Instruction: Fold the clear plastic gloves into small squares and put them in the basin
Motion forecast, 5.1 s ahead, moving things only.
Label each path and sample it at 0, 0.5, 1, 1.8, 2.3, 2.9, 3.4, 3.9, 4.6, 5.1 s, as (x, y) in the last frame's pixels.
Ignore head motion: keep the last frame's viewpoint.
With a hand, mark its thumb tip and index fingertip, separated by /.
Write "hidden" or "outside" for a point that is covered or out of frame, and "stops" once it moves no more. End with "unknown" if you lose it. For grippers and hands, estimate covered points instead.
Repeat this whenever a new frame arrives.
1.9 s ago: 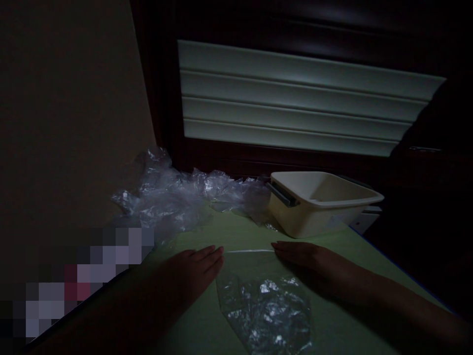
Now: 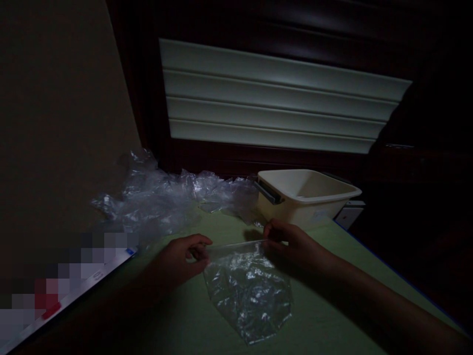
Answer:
clear plastic glove: (246, 286) (245, 288) (246, 289) (241, 294) (238, 290) (232, 283) (248, 288) (246, 286) (244, 279) (244, 281)
left hand: (207, 260)/(213, 247) (204, 261)/(212, 247) (202, 261)/(207, 261) (206, 263)/(210, 273) unknown
right hand: (262, 246)/(264, 243) (262, 255)/(257, 251) (263, 253)/(263, 256) (256, 277)/(237, 246) (248, 338)/(228, 271) outside/(215, 274) (281, 271)/(265, 261) (262, 265)/(260, 256) (261, 261)/(255, 245) (268, 264)/(263, 262)

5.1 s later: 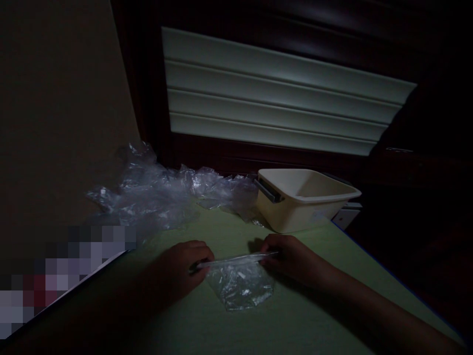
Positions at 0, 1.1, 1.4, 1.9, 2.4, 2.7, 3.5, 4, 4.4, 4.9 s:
clear plastic glove: (240, 278) (228, 284) (222, 285) (239, 278) (234, 277) (230, 269) (235, 270) (223, 276) (219, 282) (231, 276)
left hand: (203, 267)/(207, 273) (193, 298)/(224, 292) (184, 313)/(217, 292) (188, 311)/(215, 289) (184, 311)/(209, 289) (211, 275)/(211, 235) (211, 271)/(217, 270) (210, 276)/(217, 281) (211, 271)/(210, 281) (200, 270)/(210, 271)
right hand: (265, 262)/(261, 260) outside/(228, 280) (229, 352)/(218, 267) (282, 307)/(261, 265) (251, 280)/(252, 263) (251, 268)/(262, 261) (251, 271)/(255, 270) outside/(220, 280) outside/(217, 286) outside/(214, 289)

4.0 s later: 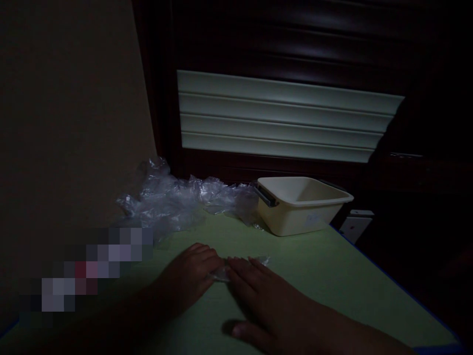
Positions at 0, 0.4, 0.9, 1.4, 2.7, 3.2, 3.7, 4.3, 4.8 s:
clear plastic glove: (225, 269) (222, 275) (233, 271) (235, 268) (226, 266) (234, 250) stops
left hand: (215, 271)/(221, 275) (216, 266)/(215, 275) (207, 265)/(215, 267) (197, 303)/(222, 277) (201, 297)/(215, 301) (223, 264)/(234, 265) unknown
right hand: (229, 343)/(223, 272) (225, 350)/(221, 278) outside/(218, 281) outside/(219, 276) (238, 269)/(226, 269) (247, 264)/(235, 261) (246, 270)/(236, 269) (249, 272)/(236, 269) (249, 261)/(238, 265)

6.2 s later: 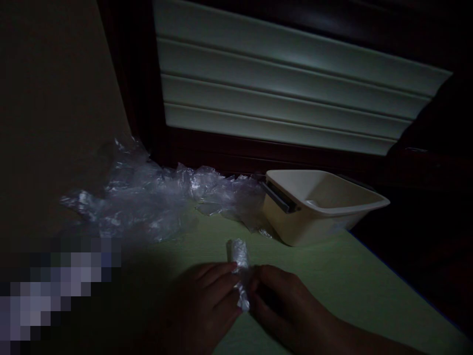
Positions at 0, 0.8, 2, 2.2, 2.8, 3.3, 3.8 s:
clear plastic glove: (239, 274) (242, 276) (242, 282) (243, 284) (238, 291) (233, 295) (233, 294)
left hand: (239, 297)/(251, 303) (227, 301)/(247, 290) (223, 299)/(236, 295) (223, 291)/(233, 294) (221, 284)/(230, 278) (228, 293)/(228, 305) unknown
right hand: (252, 297)/(252, 306) (255, 312)/(241, 298) (257, 299)/(248, 306) (254, 297)/(251, 308) (253, 297)/(254, 297) (250, 312)/(228, 302) (248, 289)/(231, 288)

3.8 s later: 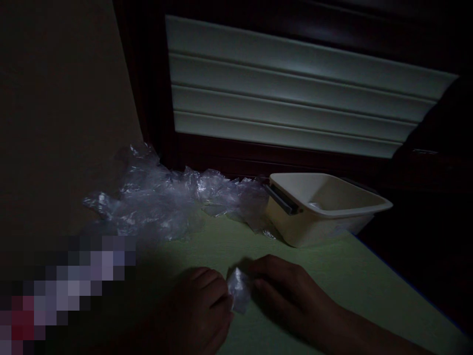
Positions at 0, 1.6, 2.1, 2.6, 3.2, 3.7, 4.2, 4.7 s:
clear plastic glove: (239, 289) (223, 264) (223, 264) (224, 261) (323, 174) (315, 191) (290, 205) (282, 211)
right hand: (253, 284)/(237, 283) (236, 251)/(231, 243) (227, 257)/(235, 264) (226, 251)/(232, 257) (331, 169)/(325, 161) (323, 183)/(319, 180) (298, 203)/(291, 197) (293, 208)/(288, 211)

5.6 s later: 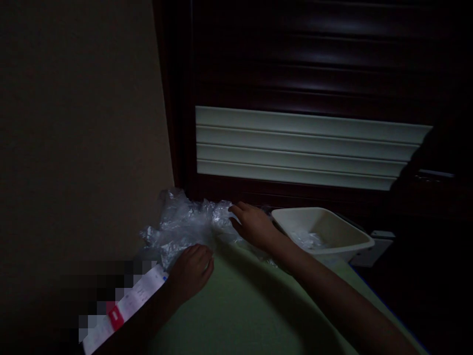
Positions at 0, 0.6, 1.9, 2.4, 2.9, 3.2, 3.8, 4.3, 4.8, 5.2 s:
clear plastic glove: hidden (193, 243) (202, 261) (225, 282) (239, 282) (242, 298) (236, 289) (234, 309) (241, 297) (240, 293)
left hand: (209, 257)/(213, 256) (183, 244)/(182, 249) (195, 241)/(194, 253) (217, 261)/(212, 269) (225, 266)/(223, 260) (224, 262)/(219, 258) (221, 262)/(213, 265) (225, 291)/(228, 282) (229, 309)/(230, 285) (222, 308)/(226, 301)
right hand: (233, 219)/(229, 215) (197, 246)/(197, 237) (218, 225)/(221, 216) (240, 262)/(238, 254) (267, 250)/(266, 247) (265, 253)/(264, 250) (259, 261)/(258, 247) (240, 309)/(238, 291) (256, 294)/(245, 276) outside

